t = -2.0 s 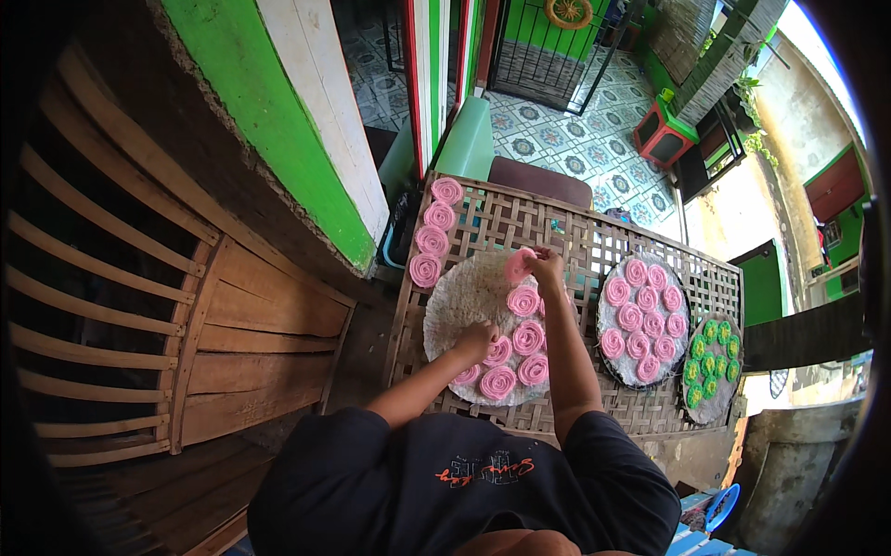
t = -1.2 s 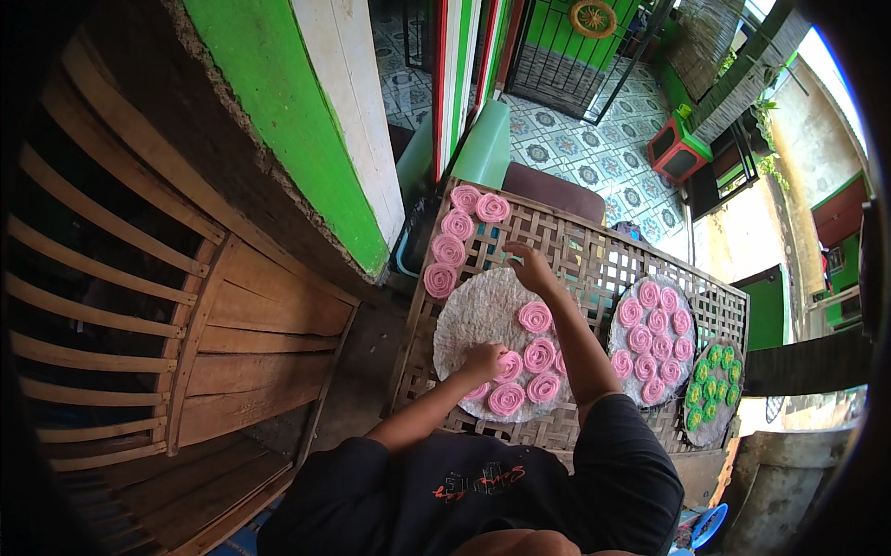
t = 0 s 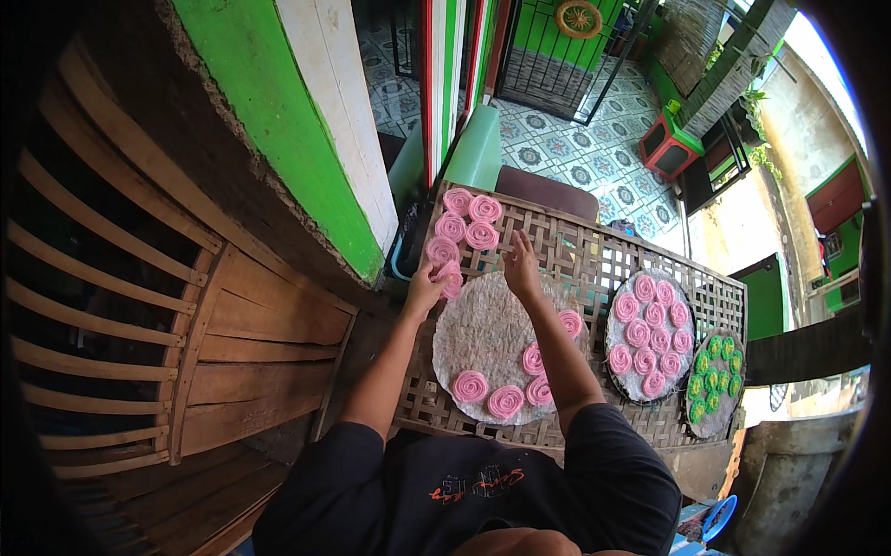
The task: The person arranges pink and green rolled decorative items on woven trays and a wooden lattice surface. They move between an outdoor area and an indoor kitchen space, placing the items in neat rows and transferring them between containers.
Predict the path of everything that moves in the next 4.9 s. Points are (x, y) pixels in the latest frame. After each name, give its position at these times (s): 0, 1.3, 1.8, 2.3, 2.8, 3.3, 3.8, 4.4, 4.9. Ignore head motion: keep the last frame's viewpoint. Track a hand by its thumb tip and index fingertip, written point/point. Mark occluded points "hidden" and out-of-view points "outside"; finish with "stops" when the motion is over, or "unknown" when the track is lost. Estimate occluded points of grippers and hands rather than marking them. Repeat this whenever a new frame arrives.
pink rolled rosette: (448, 278) (471, 260) stops
pink rolled rosette: (568, 324) (558, 243) (512, 217) stops
pink rolled rosette: (536, 360) (542, 361) (501, 294) (508, 241) stops
pink rolled rosette: (505, 402) (505, 402) (505, 402) (505, 402) (505, 402) (512, 422) (513, 340) (512, 404) (515, 417)
pink rolled rosette: (471, 386) (471, 386) (471, 386) (471, 386) (471, 386) (472, 418) (464, 415) (468, 416) (467, 400)
round off-white sack mat: (503, 347) (503, 347) (503, 347) (503, 347) (503, 347) (503, 347) (492, 347) (496, 365) (496, 365)
left hand: (453, 276)/(448, 265) (540, 364)/(535, 353) (500, 292)/(496, 284) (491, 296)/(483, 278) (475, 391)/(488, 371) (466, 416)/(473, 408) (456, 420)/(458, 411) (466, 422)/(466, 411) (464, 402)/(460, 394)
right hand: (507, 253)/(515, 230) (562, 235)/(561, 232) (509, 239)/(516, 222) (516, 240)/(517, 230) (515, 402)/(505, 388) (517, 419)/(513, 410) (522, 329)/(520, 325) (516, 397)/(515, 389) (522, 415)/(526, 403)

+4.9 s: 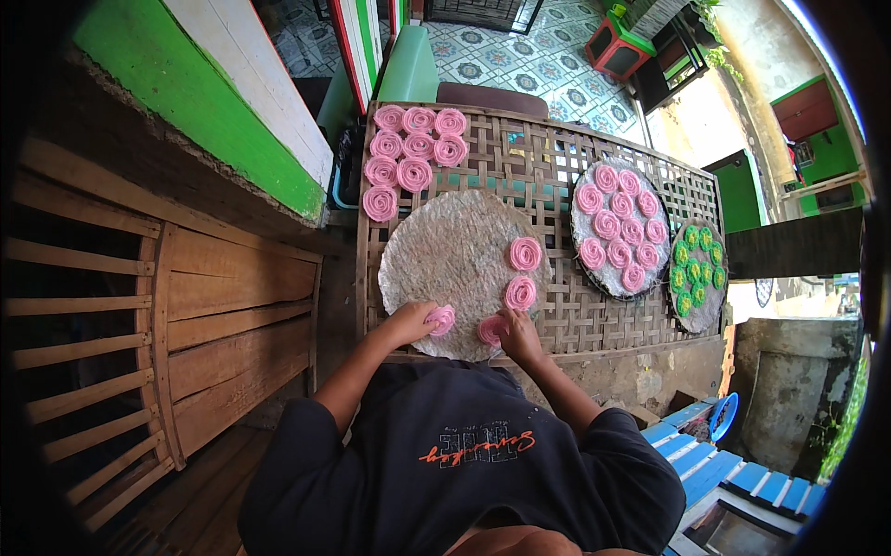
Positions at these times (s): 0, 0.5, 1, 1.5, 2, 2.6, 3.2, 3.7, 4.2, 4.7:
pink rolled rosette: (493, 329) (497, 314) (449, 175) stops
pink rolled rosette: (439, 320) (434, 319) (429, 311) (434, 258) (485, 123) stops
pink rolled rosette: (525, 253) (525, 253) (525, 253) (525, 253) (525, 253) (525, 253) (537, 262) (533, 172) (481, 149) (481, 149)
pink rolled rosette: (519, 292) (519, 292) (519, 292) (519, 292) (519, 292) (519, 292) (519, 292) (519, 292) (519, 292) (516, 266)
left hand: (437, 324)/(432, 315) (436, 324)/(432, 313) (429, 317)/(422, 308) (431, 265)/(428, 256) (446, 186)/(440, 171) (441, 186)/(441, 181) (444, 188)/(441, 175) (477, 292)/(485, 262) (460, 292)/(462, 258) (459, 291)/(461, 257)
right hand: (501, 327)/(502, 313) (503, 305)/(498, 296) (453, 176)/(455, 168) (443, 220)/(443, 218) (488, 122)/(486, 120) (526, 200)/(525, 188) (534, 272)/(528, 266) (533, 169)/(534, 161) (485, 238)/(469, 230) (514, 252)/(513, 248)

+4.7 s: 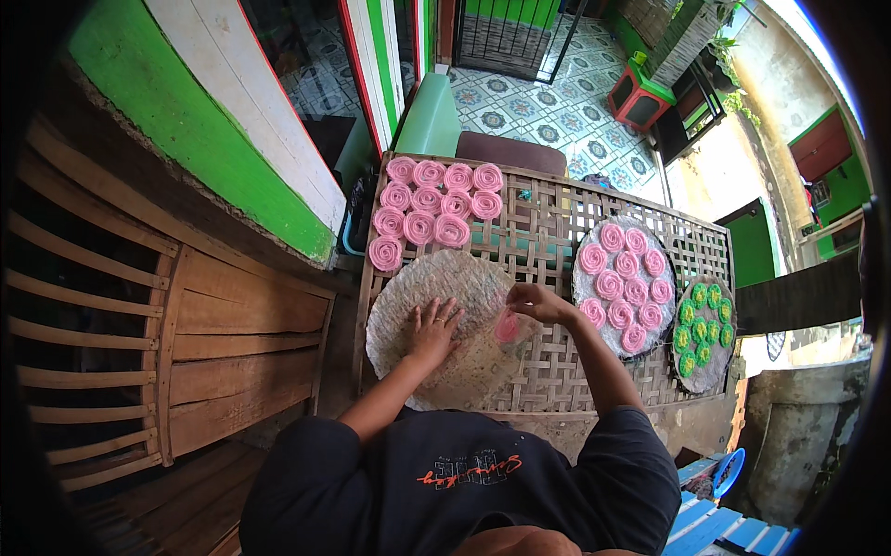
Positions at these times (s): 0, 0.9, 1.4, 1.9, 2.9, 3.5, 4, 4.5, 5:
pink rolled rosette: (508, 325) (462, 273) (458, 321) (487, 228) stops
pink rolled rosette: (592, 313) (592, 313) (592, 313) (592, 313) (592, 313) (592, 313) (595, 318) (411, 292) (421, 256)
pink rolled rosette: (620, 314) (620, 314) (620, 314) (620, 314) (620, 314) (620, 314) (616, 310) (512, 277) (478, 270)
round off-white sack mat: (448, 331) (448, 331) (448, 331) (449, 334) (555, 340) (691, 342) stops
left hand: (457, 343)/(462, 310) (429, 293)/(447, 292) (445, 324)/(446, 310) (383, 358)/(381, 343) (398, 337)/(403, 327) (557, 305)/(554, 288) (581, 318)/(583, 305) (412, 289)/(400, 276) (424, 258)/(407, 239)
right hand: (511, 310)/(511, 305) (481, 253)/(470, 256) (467, 318)/(467, 308) (487, 221)/(494, 210) (634, 335)/(630, 328) (715, 358)/(725, 357) (615, 310)/(621, 306) (515, 271)/(516, 260) (480, 264)/(482, 257)

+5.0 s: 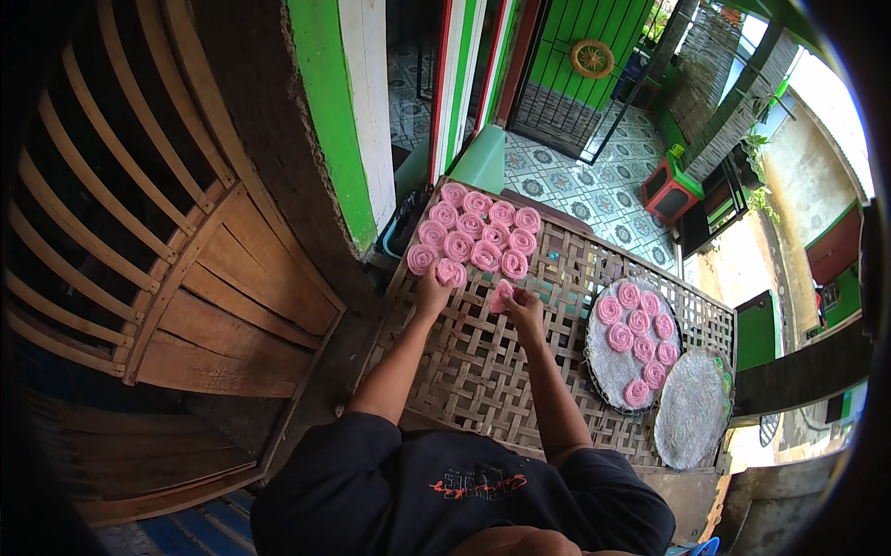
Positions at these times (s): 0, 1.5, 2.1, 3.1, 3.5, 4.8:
pink rolled rosette: (501, 296) (474, 277) stops
pink rolled rosette: (608, 310) (612, 313) (500, 285) stops
pink rolled rosette: (620, 336) (618, 336) (557, 299) (407, 287) stops
pink rolled rosette: (643, 349) (643, 349) (643, 349) (643, 349) (643, 349) (450, 312)
pink rolled rosette: (636, 393) (636, 393) (636, 393) (636, 393) (633, 397) (590, 373)
left hand: (451, 279)/(439, 257) (604, 312)/(605, 298) (495, 283)/(494, 281) (431, 339)/(428, 329) (601, 370)/(601, 354) (446, 302)/(441, 289)
right hand: (504, 292)/(506, 288) (619, 333)/(630, 329) (566, 296)/(572, 288) (457, 298)/(464, 282) (634, 379)/(641, 373) (593, 366)/(594, 353)

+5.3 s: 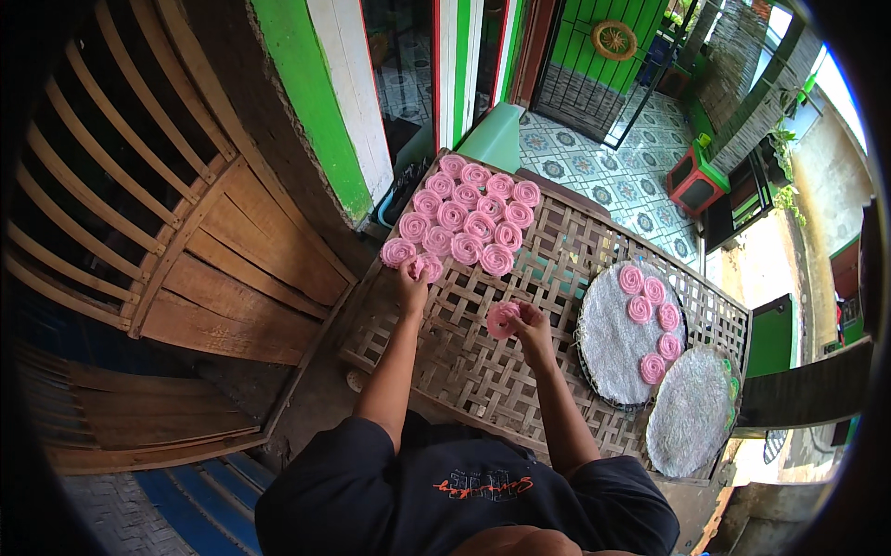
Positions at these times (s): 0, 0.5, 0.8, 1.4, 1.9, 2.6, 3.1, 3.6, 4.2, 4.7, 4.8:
pink rolled rosette: (503, 320) (451, 269) stops
pink rolled rosette: (639, 309) (639, 309) (639, 309) (636, 305) (626, 315) (480, 281) stops
pink rolled rosette: (653, 368) (653, 368) (653, 368) (653, 368) (647, 361) (553, 322) (396, 272) (382, 278) stops
left hand: (425, 268)/(416, 257) (424, 268)/(413, 255) (432, 272)/(419, 257) (630, 306)/(636, 293) (620, 313)/(617, 302) (477, 284)/(468, 272) (384, 308)/(377, 299) (413, 292)/(409, 280) (630, 271)/(641, 264) (621, 279)/(629, 276) (619, 281)/(625, 278)
right hand: (509, 312)/(511, 300) (461, 262)/(465, 250) (478, 280)/(482, 259) (653, 373)/(660, 367) (654, 360)/(659, 354) (565, 314)/(563, 306) (411, 263)/(408, 258) (527, 276)/(533, 263) (653, 289)/(658, 288) (645, 292)/(652, 283) (649, 296)/(657, 287)

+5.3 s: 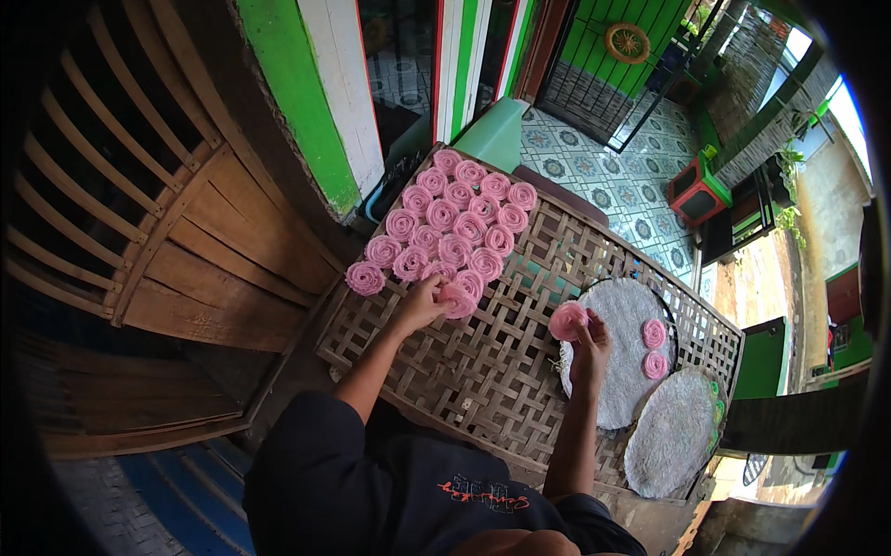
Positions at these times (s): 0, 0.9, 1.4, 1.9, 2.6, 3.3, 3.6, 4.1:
pink rolled rosette: (457, 299) (399, 292) stops
pink rolled rosette: (568, 321) (435, 309) stops
pink rolled rosette: (654, 364) (654, 364) (651, 361) (631, 403) (478, 328) (462, 318) stops
pink rolled rosette: (653, 334) (653, 334) (653, 334) (648, 334) (391, 322) (353, 305) (354, 313) (354, 313)
left hand: (456, 305)/(450, 289) (429, 313)/(425, 292) (574, 352)/(590, 329) (642, 332)/(641, 316) (391, 319)/(374, 296) (347, 307)/(338, 288) (460, 322)/(455, 301) (566, 348)/(560, 340)
right hand: (578, 319)/(582, 309) (518, 355)/(523, 340) (653, 359)/(661, 351) (632, 404)/(641, 395) (486, 326)/(489, 312) (513, 364)/(520, 346) (598, 427)/(591, 425) (634, 444)/(645, 444)

